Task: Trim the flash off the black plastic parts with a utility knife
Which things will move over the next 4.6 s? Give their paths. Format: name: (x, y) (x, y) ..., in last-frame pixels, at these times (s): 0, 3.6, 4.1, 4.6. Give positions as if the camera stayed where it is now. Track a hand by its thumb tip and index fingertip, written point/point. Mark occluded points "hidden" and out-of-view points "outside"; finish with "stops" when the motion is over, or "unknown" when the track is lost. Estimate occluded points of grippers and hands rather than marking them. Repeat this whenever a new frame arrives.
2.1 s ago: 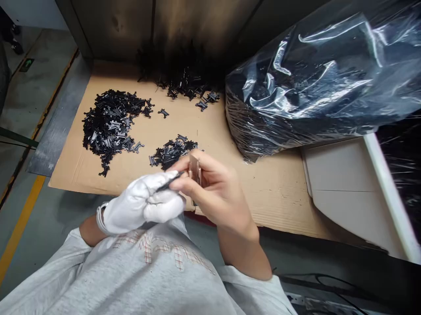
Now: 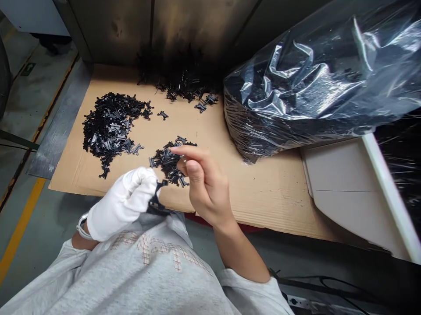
metal utility knife: (184, 163) hidden (184, 179) (190, 174)
black plastic part: (137, 149) (150, 191) (153, 182) (162, 179)
right hand: (183, 167)/(166, 158) (153, 198)/(141, 177) (154, 179)/(153, 174) (161, 177)/(161, 173)

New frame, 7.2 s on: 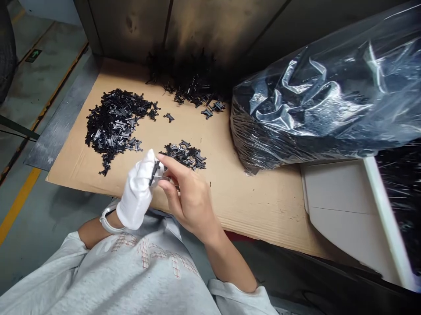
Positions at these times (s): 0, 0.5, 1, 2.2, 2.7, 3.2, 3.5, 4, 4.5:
metal utility knife: (167, 177) (164, 185) (176, 184) (202, 182) (197, 192) (196, 197) (193, 188) hidden hidden
black plastic part: (155, 172) (155, 183) (155, 182) (171, 179) (173, 184) (167, 186) (163, 188) (165, 204) hidden
left hand: (156, 171)/(156, 147) (155, 182)/(154, 157) (162, 178)/(156, 157) (165, 169)/(168, 172) (169, 179)/(175, 184) unknown
right hand: (157, 181)/(153, 157) (158, 190)/(148, 168) (156, 192)/(153, 168) (171, 172)/(182, 184) (172, 182)/(180, 170) (172, 199)/(181, 176) (186, 193)/(171, 173) (199, 167)/(186, 159) (141, 147)/(141, 143)

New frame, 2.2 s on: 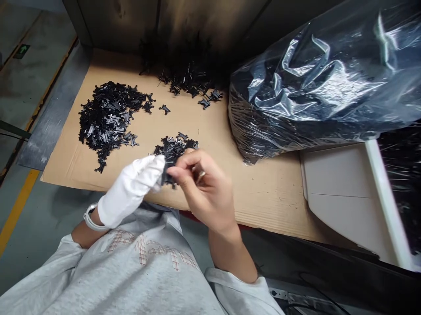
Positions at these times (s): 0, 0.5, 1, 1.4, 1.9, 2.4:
metal utility knife: (198, 173) (194, 184) (192, 189) (189, 180) hidden hidden
black plastic part: (166, 172) (169, 177) (163, 180) (158, 182) (162, 198) hidden
left hand: (160, 162)/(164, 165) (165, 172)/(173, 177) unknown
right hand: (166, 165)/(177, 177) (167, 175)/(174, 162) (168, 193)/(175, 169) (181, 186)/(166, 166) (194, 158)/(181, 151) (137, 142)/(137, 137)

